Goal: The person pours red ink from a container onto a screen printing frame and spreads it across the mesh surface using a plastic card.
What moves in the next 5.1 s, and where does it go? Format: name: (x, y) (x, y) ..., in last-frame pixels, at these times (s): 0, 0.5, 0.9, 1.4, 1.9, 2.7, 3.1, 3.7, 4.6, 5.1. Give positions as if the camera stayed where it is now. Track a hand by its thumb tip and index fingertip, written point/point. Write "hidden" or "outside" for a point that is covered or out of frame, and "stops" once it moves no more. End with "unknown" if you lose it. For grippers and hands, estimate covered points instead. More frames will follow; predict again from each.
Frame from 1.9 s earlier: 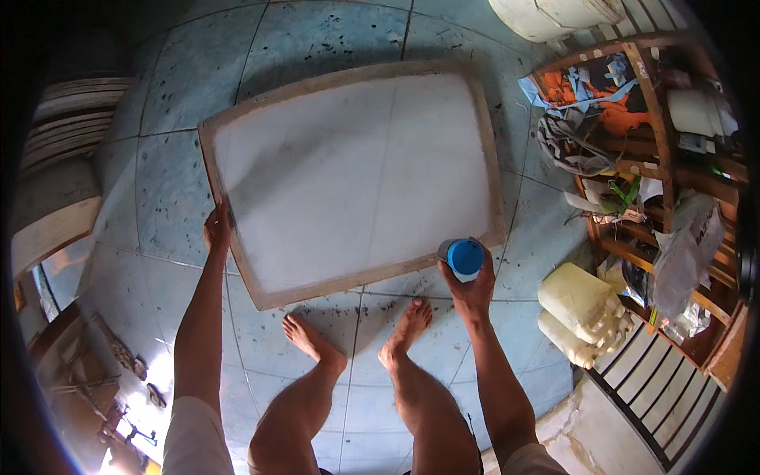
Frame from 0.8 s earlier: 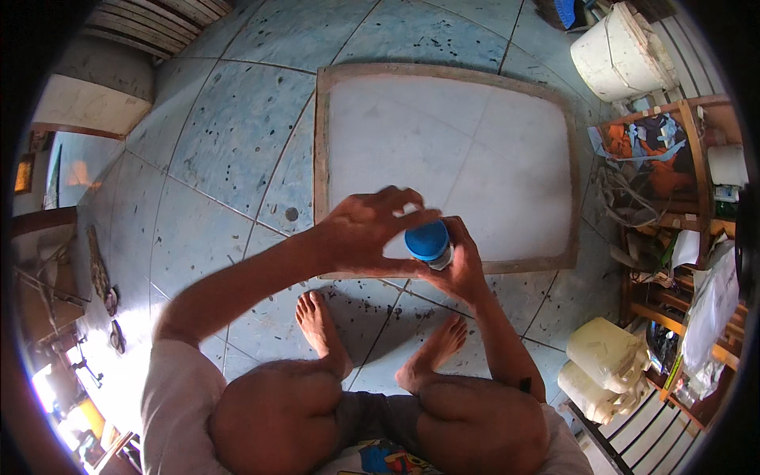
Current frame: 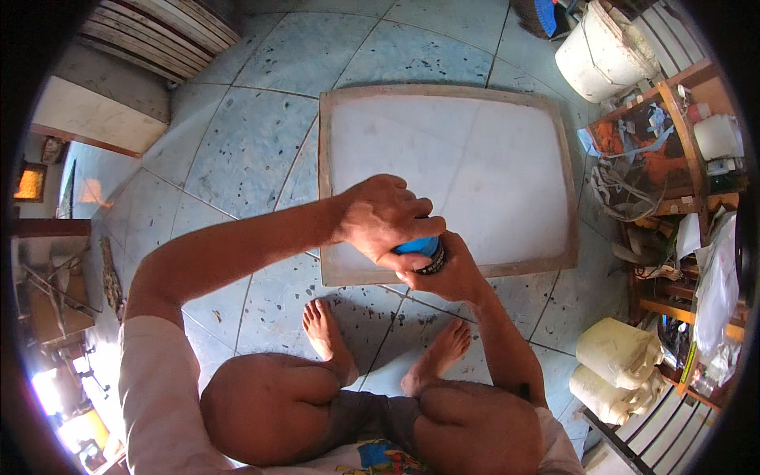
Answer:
black ink jar: (426, 255) (433, 234) (421, 255) (390, 254) (370, 256) (370, 97) (361, 95) (357, 97) stops
blue jar lid: (417, 243) (385, 177) (285, 212) (268, 247) (251, 257) (290, 194) (292, 194) hidden hidden (294, 194)
left hand: (416, 268)/(429, 223) (386, 158)/(383, 162) (265, 201)/(281, 201) (277, 239)/(258, 243) (252, 251)/(242, 254) (305, 193)/(274, 188) (307, 193)/(276, 187) unknown
right hand: (400, 278)/(404, 245) (407, 253)/(431, 204) (408, 269)/(420, 235) (394, 268)/(389, 237) (371, 269)/(367, 239) (373, 111)/(370, 84) (365, 107)/(358, 83) (364, 107)/(352, 85) stops

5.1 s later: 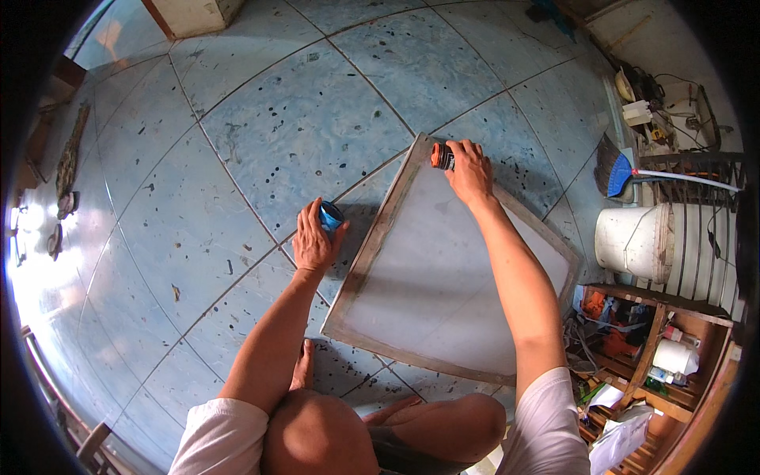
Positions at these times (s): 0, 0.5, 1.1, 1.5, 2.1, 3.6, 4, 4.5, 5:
black ink jar: (448, 157) (451, 160) (477, 177) (494, 190) (513, 206) (527, 221) (527, 224) stops
right hand: (450, 169)/(450, 143) (455, 172)/(455, 147) (480, 189)/(482, 165) (497, 201)/(500, 178) (514, 219)/(522, 195) (525, 234)/(536, 210) (527, 235)/(538, 214) stops

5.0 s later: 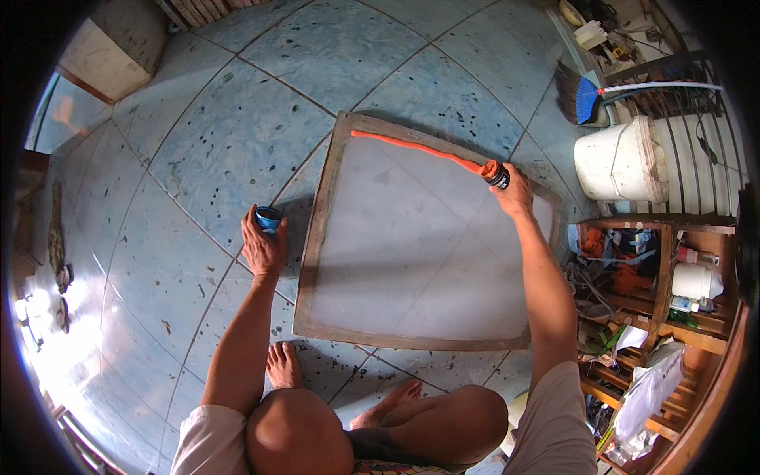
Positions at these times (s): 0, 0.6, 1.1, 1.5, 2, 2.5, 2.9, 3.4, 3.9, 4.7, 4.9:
black ink jar: (496, 176) (499, 184) (493, 195) (426, 297) (429, 359) (498, 361) (521, 364) (525, 370) stops
blue jar lid: (268, 220) (265, 219) (261, 216) (376, 277) (429, 358) (503, 354) (525, 365) (536, 377) stops
red and white plastic card: hidden hidden hidden hidden hidden hidden hidden hidden hidden (671, 371) (666, 388)
left hand: (284, 220)/(252, 205) (282, 219)/(251, 205) (273, 215)/(248, 204) (384, 307)/(374, 255) (424, 388)/(449, 353) (411, 330)/(406, 241) (303, 248)/(290, 184) (213, 206)/(212, 184) (156, 319)/(137, 304) (191, 333)/(176, 317) (182, 328)/(166, 311)
right hand: (493, 188)/(505, 163) (496, 187)/(508, 174) (501, 198)/(496, 186) (424, 312)/(435, 276) (410, 375)/(433, 339) (488, 356)/(504, 358) (513, 363)/(530, 374) (677, 379)/(681, 375) (654, 358)/(658, 354) (670, 369)/(674, 366) (659, 390)/(665, 386)

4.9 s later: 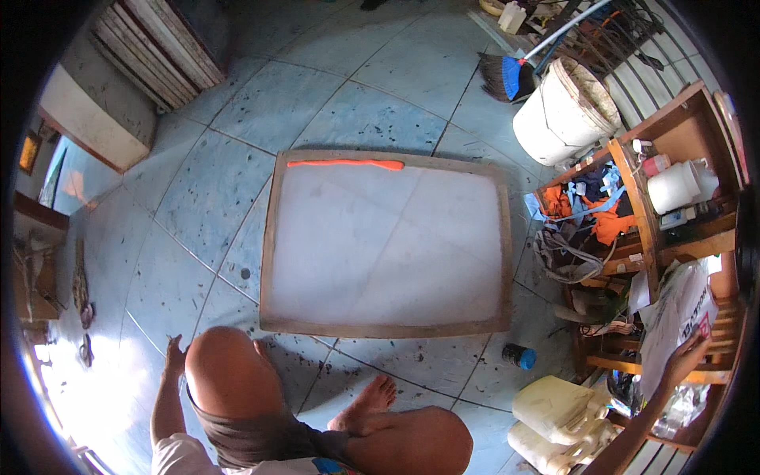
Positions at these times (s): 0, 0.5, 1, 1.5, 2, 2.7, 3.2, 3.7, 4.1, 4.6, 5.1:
red and white plastic card: (702, 327) (439, 198) (402, 155) (397, 157) (396, 160) (395, 185) (394, 205) (397, 227) (396, 241) (396, 265) (397, 293)
left hand: (192, 346)/(179, 333) (220, 332)/(210, 315) (223, 371)/(213, 356) (218, 362)/(208, 349) (217, 365)/(208, 352) (212, 351)/(203, 339) (214, 340)/(206, 328) (216, 333)/(208, 320) (218, 329)/(211, 315) (225, 324)/(218, 309) (232, 319)/(222, 304)
right hand: (694, 333)/(700, 326) (446, 200)/(445, 194) (412, 153)/(406, 150) (410, 156)/(402, 152) (408, 160)/(400, 156) (408, 184)/(400, 181) (409, 207)/(402, 205) (411, 232)/(405, 231) (410, 247)/(403, 244) (407, 271)/(401, 267) (402, 300)/(398, 293)

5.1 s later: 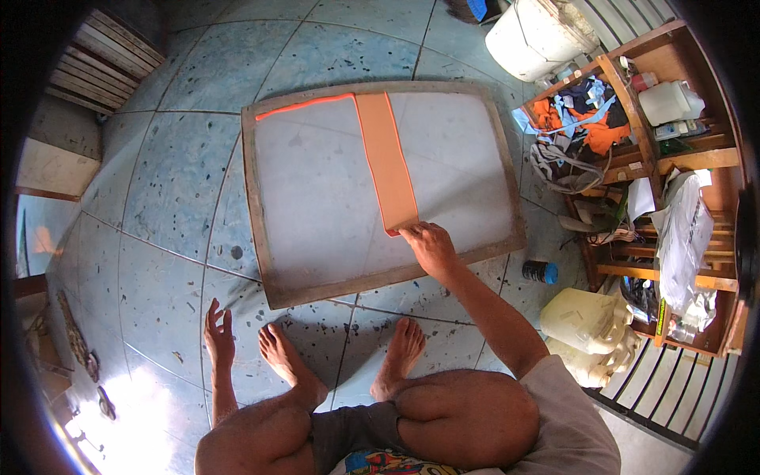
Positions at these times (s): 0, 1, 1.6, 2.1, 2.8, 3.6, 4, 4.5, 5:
red and white plastic card: (401, 230) (406, 268) (408, 260) (404, 261) (353, 95) (345, 94) (346, 100) (354, 129) (358, 164)
left hand: (227, 314)/(212, 300) (227, 313)/(212, 298) (227, 310)/(213, 295) (226, 311)/(215, 297) (232, 250)/(220, 236) (231, 254)/(220, 240) unknown
right hand: (409, 238)/(403, 231) (414, 280)/(407, 264) (420, 271)/(411, 257) (422, 267)/(412, 256) (367, 93)/(361, 91) (355, 87)/(349, 87) (360, 95)/(351, 94) (366, 129)/(358, 129) (373, 166)/(366, 165)

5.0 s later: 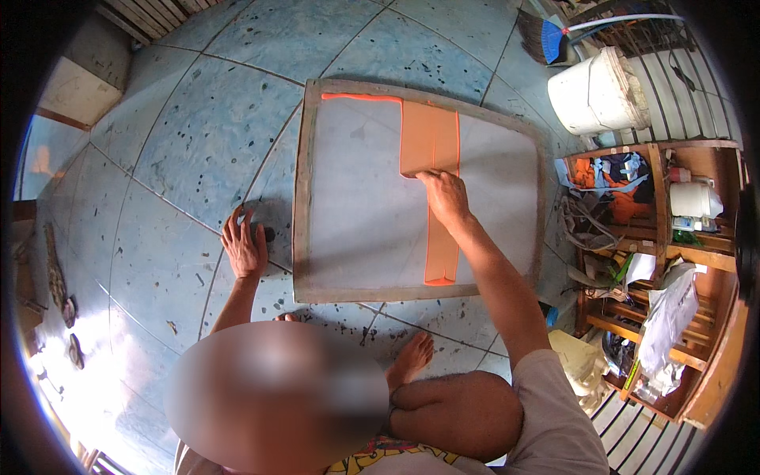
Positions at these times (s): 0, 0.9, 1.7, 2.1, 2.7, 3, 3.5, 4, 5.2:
red and white plastic card: (416, 175) (412, 261) (410, 286) (409, 290) (412, 223) (400, 113) (394, 95) (394, 115) (384, 263)
right hand: (430, 181)/(423, 177) (420, 271)/(415, 258) (416, 298)/(413, 284) (414, 300)/(411, 286) (429, 231)/(417, 219) (416, 117)/(410, 113) (408, 93)/(401, 91) (409, 114)/(401, 110) (394, 275)/(385, 256)

